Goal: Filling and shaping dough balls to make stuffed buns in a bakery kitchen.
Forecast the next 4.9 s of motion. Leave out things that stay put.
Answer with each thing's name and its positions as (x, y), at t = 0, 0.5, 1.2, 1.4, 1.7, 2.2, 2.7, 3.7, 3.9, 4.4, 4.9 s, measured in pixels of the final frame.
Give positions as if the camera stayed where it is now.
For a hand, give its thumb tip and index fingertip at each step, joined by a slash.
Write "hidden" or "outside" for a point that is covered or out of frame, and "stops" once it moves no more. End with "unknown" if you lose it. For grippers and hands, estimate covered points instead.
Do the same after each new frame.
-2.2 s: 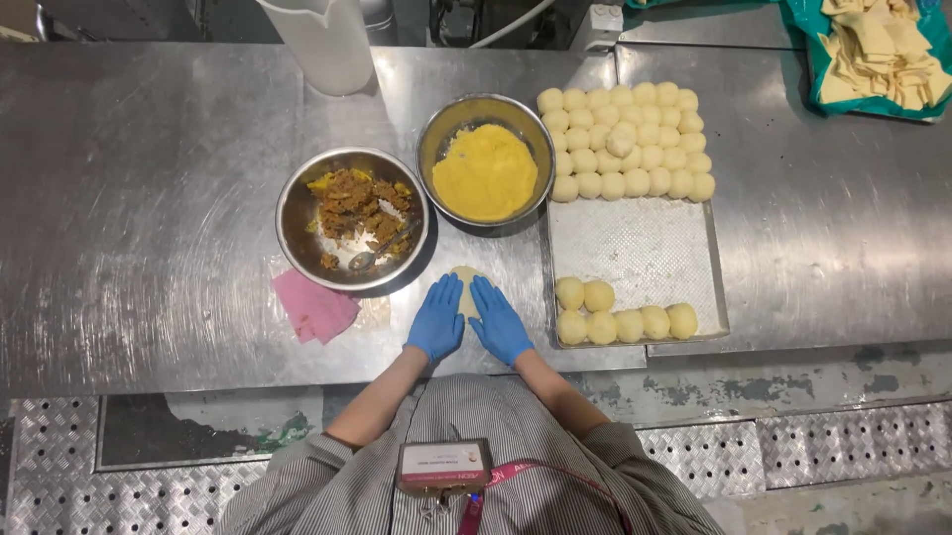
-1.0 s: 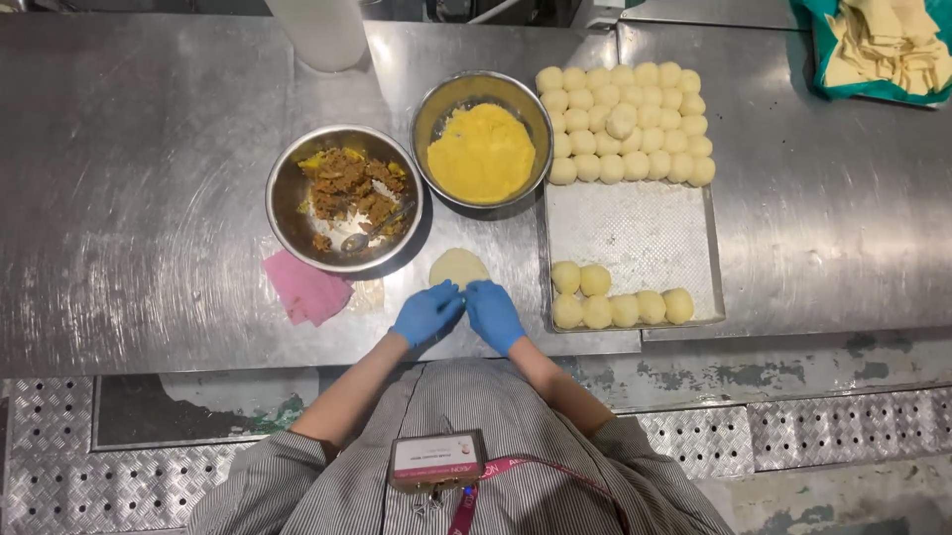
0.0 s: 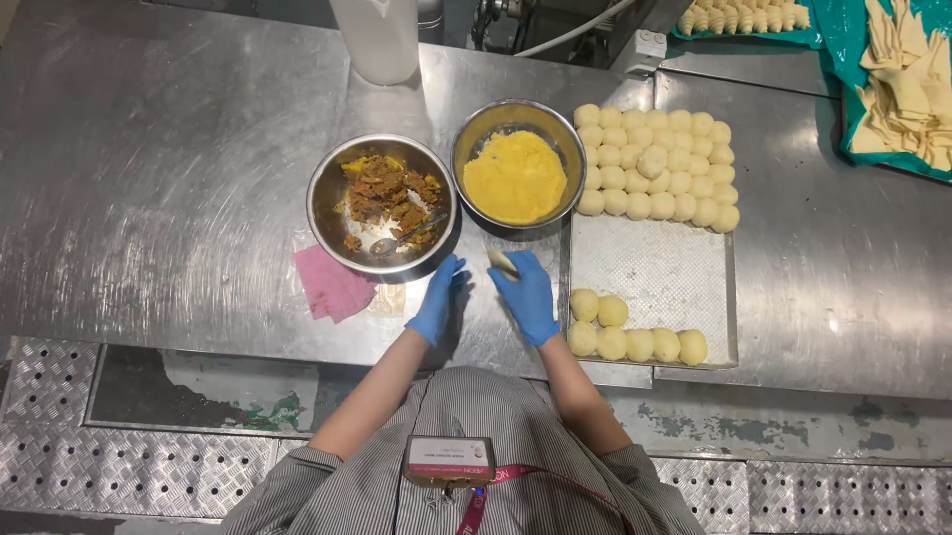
pale dough piece: (504, 265) (502, 267) (526, 270) (537, 281) (561, 321) (658, 400) (663, 368) (474, 274) (467, 290) (376, 327) (364, 306)
metal spoon: (405, 238) (405, 238) (405, 238) (405, 238) (405, 238) (405, 238) (405, 238) (405, 238) (405, 238) (378, 250) (395, 213)
left hand: (454, 261)/(460, 258) (493, 260)/(500, 252) (517, 259)/(522, 248) (506, 260)/(506, 245) (555, 358)/(593, 309) (648, 386)/(653, 382) (659, 345)/(671, 344) (458, 270)/(471, 243) (445, 295)/(467, 275) (357, 340)/(373, 313) (346, 311)/(355, 292)
right hand: (489, 277)/(497, 264) (518, 248)/(510, 244) (561, 259)/(542, 261) (581, 267)/(581, 265) (552, 324)/(565, 302) (700, 397)/(699, 398) (718, 380)/(701, 351) (490, 239)/(495, 248) (499, 225)/(492, 233) (405, 236)/(409, 224) (421, 219)/(421, 220)

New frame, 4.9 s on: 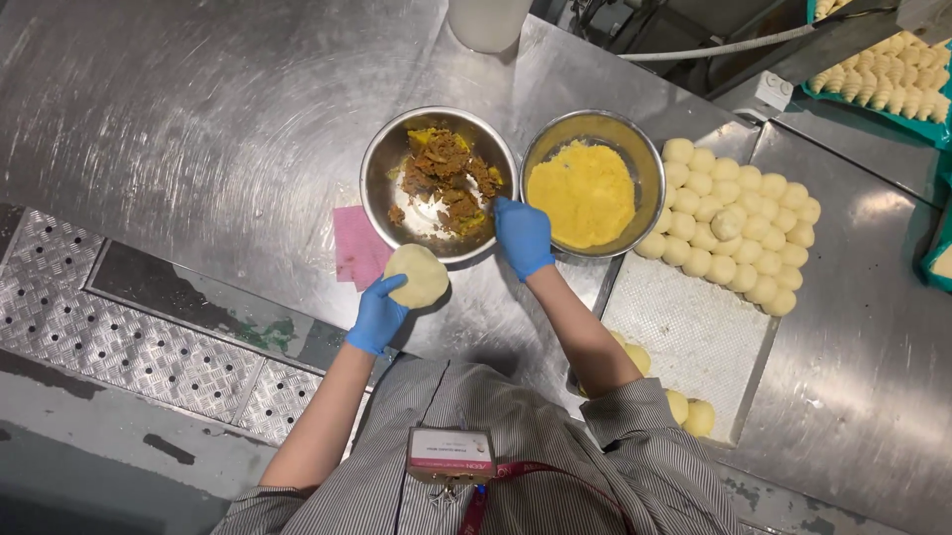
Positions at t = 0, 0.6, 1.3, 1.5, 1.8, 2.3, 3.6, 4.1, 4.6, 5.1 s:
pale dough piece: (416, 276) (438, 289) (438, 296) (415, 284) (428, 288) (426, 287) (372, 251) (372, 250) (376, 254) (437, 211)
metal spoon: (479, 196) (488, 192) (461, 238) (457, 244) (456, 242) (466, 249) (483, 224) (480, 218) (480, 215) (470, 208)
left hand: (399, 277)/(410, 258) (419, 289)/(433, 269) (423, 295)/(437, 277) (400, 285)/(409, 267) (410, 287)/(423, 271) (406, 286)/(423, 271) (337, 248)/(362, 231) (337, 245)/(362, 228) (344, 250)/(367, 234) (407, 202)/(434, 186)
right hand: (501, 209)/(500, 210) (496, 207)/(496, 206) (473, 250)/(463, 234) (465, 253)/(463, 247) (458, 253)/(459, 250) (476, 254)/(470, 247) (499, 232)/(495, 228) (495, 219)/(496, 217) (501, 207)/(502, 216) (498, 229)/(493, 216)

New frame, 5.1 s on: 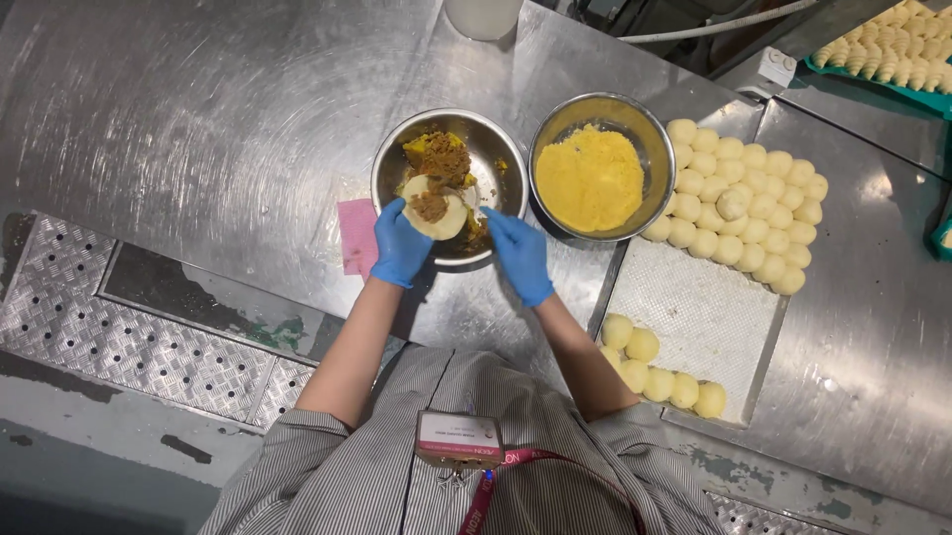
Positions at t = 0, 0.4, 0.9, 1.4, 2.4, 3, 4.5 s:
pale dough piece: (433, 207) (439, 193) (388, 210) (385, 220) (415, 209) (398, 226) (489, 242)
metal spoon: (464, 202) (451, 202) (491, 231) (490, 236) (498, 212) (505, 200) (505, 200)
left hand: (402, 198)/(429, 181) (404, 187)/(429, 168) (362, 207)/(380, 187) (358, 215)/(373, 197) (418, 218)/(407, 184) (394, 234)/(387, 199) (481, 247)/(488, 209)
right hand: (493, 222)/(488, 210) (480, 245)/(474, 221) (505, 229)/(504, 231) (526, 236)/(515, 235) (511, 213)/(520, 207) (500, 126)/(500, 112) (539, 244)/(545, 224)

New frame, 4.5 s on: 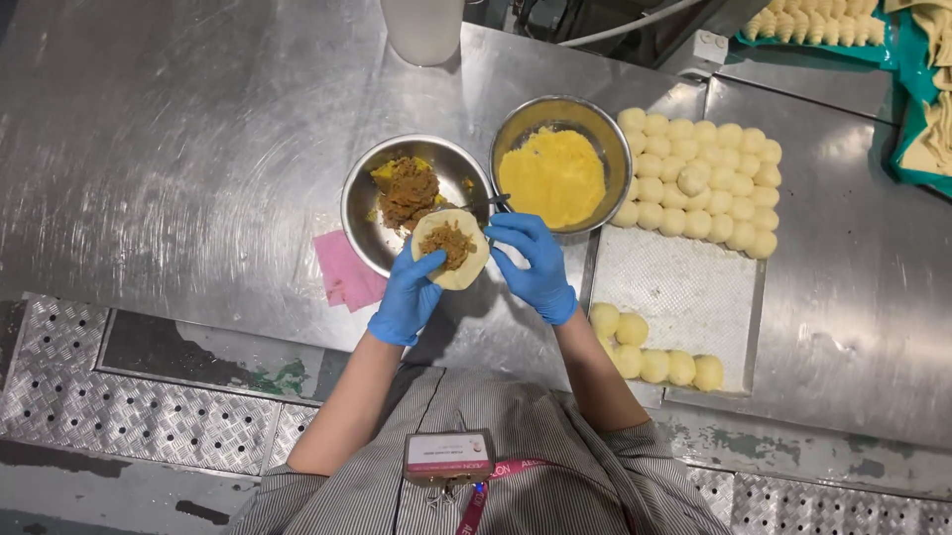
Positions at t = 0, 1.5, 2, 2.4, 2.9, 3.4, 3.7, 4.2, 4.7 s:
pale dough piece: (449, 248) (532, 296) (529, 300) (534, 287) (545, 285) (550, 289) (557, 289) (571, 294) (587, 296)
left hand: (440, 254)/(444, 217) (525, 291)/(537, 251) (529, 290)/(538, 261) (527, 277)/(534, 264) (524, 276)/(525, 273) (542, 287)/(543, 278) (543, 281)/(545, 276) (572, 307)/(578, 280) (581, 295)/(594, 274)
right hand: (496, 243)/(496, 222) (548, 297)/(550, 280) (550, 303)/(548, 289) (554, 298)/(552, 282) (570, 297)/(578, 273) (559, 304)/(559, 290) (574, 299)/(575, 283) (575, 298)/(581, 288) (582, 307)/(591, 296)

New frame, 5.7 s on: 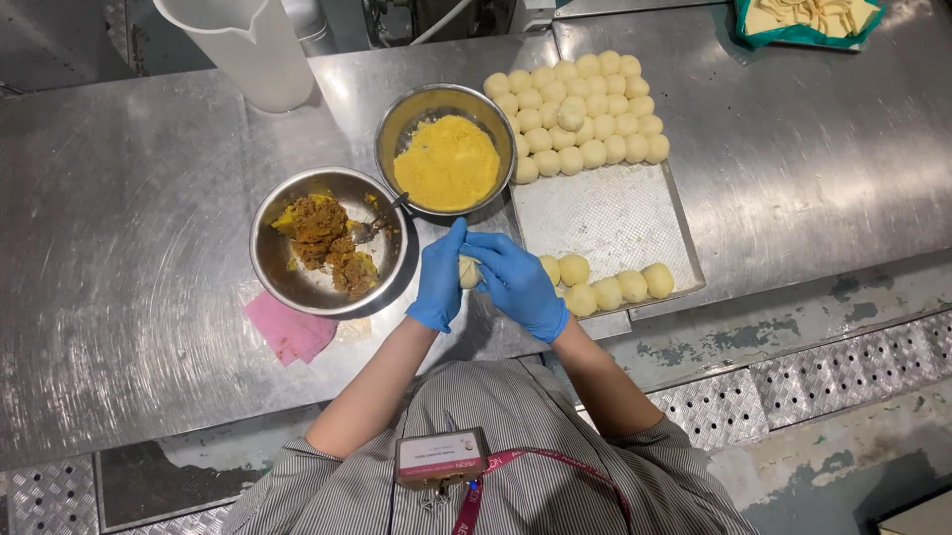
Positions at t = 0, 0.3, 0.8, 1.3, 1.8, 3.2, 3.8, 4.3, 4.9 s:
pale dough piece: (469, 270) (468, 260) (470, 255) (458, 240) (454, 230) hidden (409, 167) stops
pale dough piece: (571, 113) (571, 113) (571, 113) (571, 113) (571, 113) (571, 113) (595, 129) (443, 296) (443, 290)
left hand: (462, 226)/(483, 244) (442, 226)/(473, 234) (454, 233)/(477, 228) (433, 226)/(447, 207) (445, 219)/(442, 196) (433, 189)/(408, 165) (441, 287)/(437, 273) (436, 301)/(430, 287) (445, 330)/(439, 296)
right hand: (478, 268)/(462, 247) (484, 263)/(463, 235) (477, 253)/(475, 237) (459, 270)/(481, 215) (458, 301)/(455, 259) (564, 198)/(583, 168) (576, 136)/(577, 134) (448, 300)/(445, 279) (454, 334)/(454, 299)

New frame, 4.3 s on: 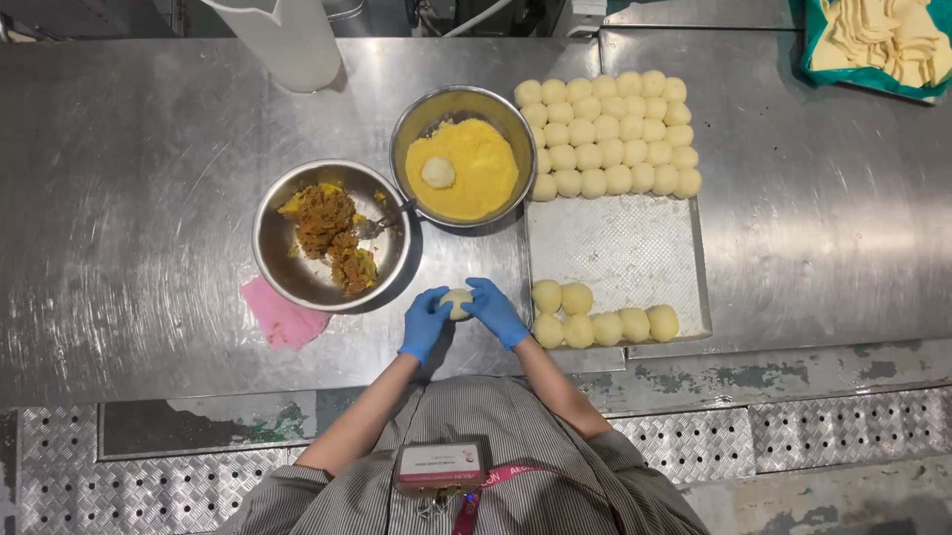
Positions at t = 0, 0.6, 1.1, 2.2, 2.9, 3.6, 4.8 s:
pale dough piece: (457, 305) (456, 300) (459, 289) (457, 277) (458, 292) (459, 285) (465, 281)
left hand: (449, 305)/(444, 289) (454, 337)/(452, 301) (462, 315)/(461, 282) (455, 313)/(451, 274) (449, 332)/(450, 317) (460, 296)/(459, 263) (458, 286)/(456, 282)
right hand: (462, 306)/(461, 284) (463, 343)/(467, 307) (469, 310)/(460, 284) (477, 326)/(463, 282) (469, 345)/(462, 317) (464, 298)/(465, 264) (461, 345)/(472, 307)

